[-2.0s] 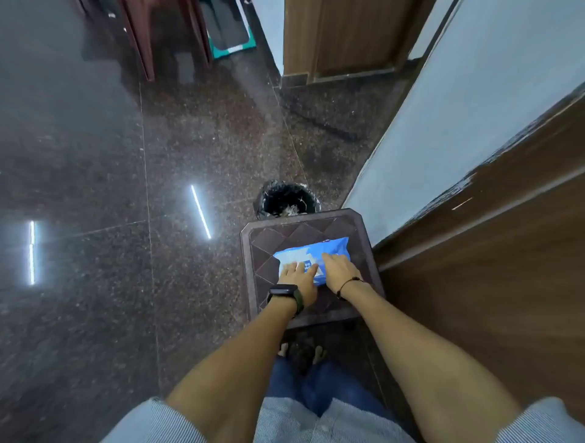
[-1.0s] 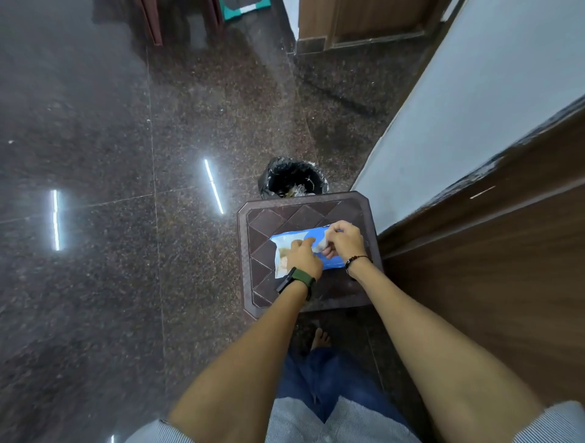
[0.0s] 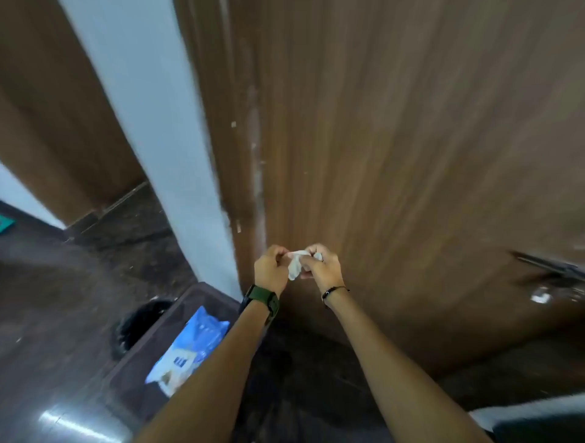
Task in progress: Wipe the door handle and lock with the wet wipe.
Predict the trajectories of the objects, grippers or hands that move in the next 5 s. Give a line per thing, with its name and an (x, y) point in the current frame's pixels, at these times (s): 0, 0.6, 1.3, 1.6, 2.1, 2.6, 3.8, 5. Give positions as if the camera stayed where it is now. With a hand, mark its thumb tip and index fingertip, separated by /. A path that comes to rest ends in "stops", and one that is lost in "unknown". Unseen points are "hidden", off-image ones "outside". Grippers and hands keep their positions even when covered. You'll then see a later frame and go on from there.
white wet wipe: (296, 264) (547, 252) outside outside outside outside outside outside
left hand: (287, 257)/(288, 257) (535, 257)/(550, 246) outside outside outside outside outside outside
right hand: (302, 264)/(304, 263) (545, 262)/(546, 255) outside outside outside outside outside outside

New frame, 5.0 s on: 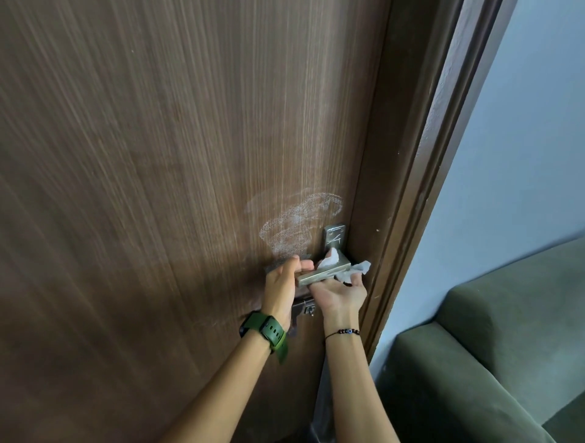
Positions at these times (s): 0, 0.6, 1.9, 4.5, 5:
white wet wipe: (346, 269) (297, 275) (304, 274) (311, 275) (335, 267)
left hand: (297, 257)/(316, 264) (293, 274)/(305, 275) (285, 281)/(302, 271) (284, 271)/(301, 266) (288, 275)/(304, 271)
right hand: (353, 266)/(325, 257) (305, 284)/(302, 280) (306, 292)/(303, 293) (303, 290)/(298, 294) (351, 271)/(344, 254)

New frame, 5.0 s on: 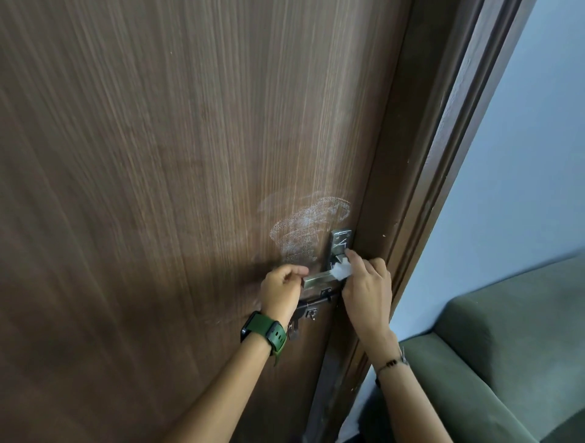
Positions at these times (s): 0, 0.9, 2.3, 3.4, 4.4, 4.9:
white wet wipe: (341, 269) hidden (311, 281) (344, 282) (310, 288) (305, 280)
left hand: (295, 275)/(311, 272) (289, 270)/(305, 263) (263, 282)/(280, 276) (281, 284)/(298, 280) (268, 282)/(285, 277) (257, 282)/(272, 276)
right hand: (357, 275)/(350, 258) (293, 279)/(303, 281) (316, 266)/(322, 281) (346, 287)/(350, 277) (344, 278)/(310, 268) (303, 278)/(294, 279)

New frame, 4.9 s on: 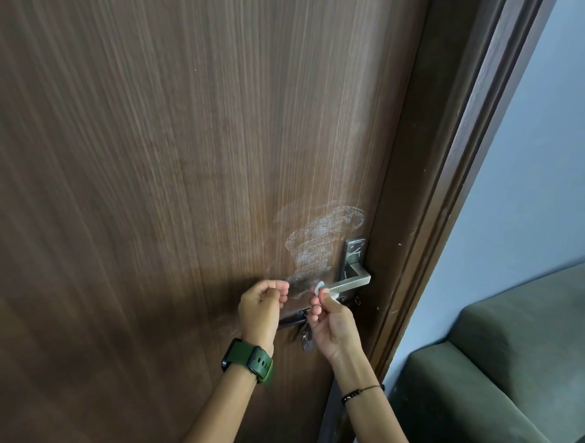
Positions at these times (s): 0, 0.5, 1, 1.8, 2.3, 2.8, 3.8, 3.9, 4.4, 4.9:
white wet wipe: (321, 290) (377, 290) (346, 277) (353, 292) (365, 259) (371, 263) (354, 245) (351, 260) (347, 263) (348, 248)
left hand: (273, 293)/(289, 287) (299, 281)/(314, 280) (275, 264)/(316, 274) (327, 281)/(336, 275) (337, 282)/(345, 273) (331, 285)/(344, 274) stops
right hand: (319, 288)/(310, 289) (378, 291)/(360, 292) (347, 288)/(345, 290) (338, 292)/(331, 287) (368, 271)/(363, 273) (355, 261)/(352, 278) (364, 258)/(362, 253) (359, 270)/(357, 263) (356, 272)/(351, 264) (366, 253)/(358, 249)

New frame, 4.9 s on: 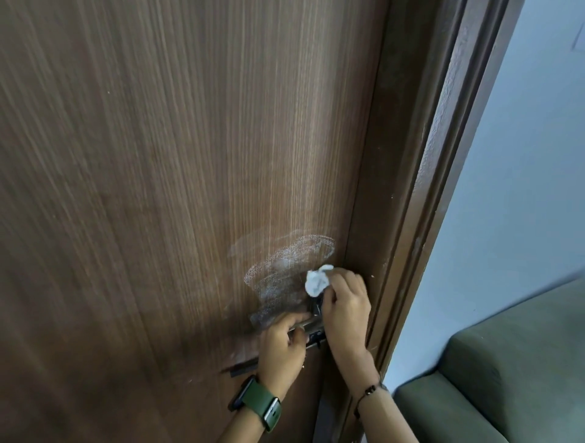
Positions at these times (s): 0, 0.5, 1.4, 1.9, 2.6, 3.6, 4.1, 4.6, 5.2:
white wet wipe: (318, 280) (324, 290) (342, 270) (326, 275) (317, 311) (315, 308) (316, 312) (313, 301) (326, 290)
left hand: (300, 327)/(314, 314) (299, 326)/(314, 313) (300, 325)/(313, 311) (301, 326)/(315, 314) (300, 325)/(310, 313) (298, 329)/(297, 309) (297, 328)/(295, 312) (296, 330)/(294, 310) (295, 330)/(299, 312)
right hand: (337, 287)/(329, 282) (339, 289)/(328, 283) (350, 280)/(345, 275) (340, 277)/(328, 270) (322, 300)/(324, 302) (318, 291)/(313, 302) (330, 297)/(311, 306) (337, 280)/(306, 293) (325, 297)/(323, 289)

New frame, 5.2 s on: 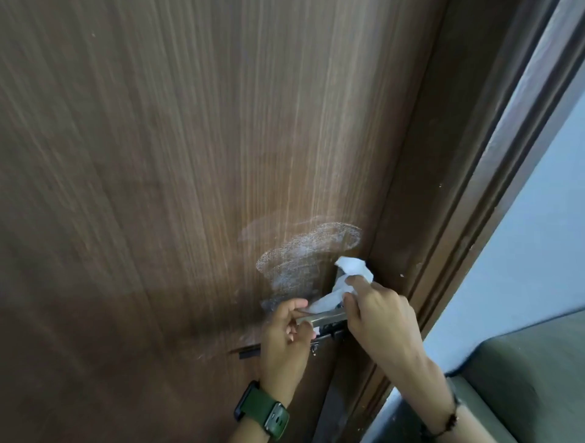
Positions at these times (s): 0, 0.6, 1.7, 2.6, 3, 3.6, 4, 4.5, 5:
white wet wipe: (346, 282) (361, 276) (365, 307) (348, 309) (341, 310) (336, 307) (335, 308) (330, 301) (332, 313)
right hand: (344, 290)/(342, 281) (368, 287)/(366, 273) (344, 313)/(352, 303) (345, 316)/(344, 311) (334, 320)/(335, 315) (324, 315)/(330, 306) (327, 317)/(325, 310) (324, 313)/(327, 305) (334, 322)/(334, 318)

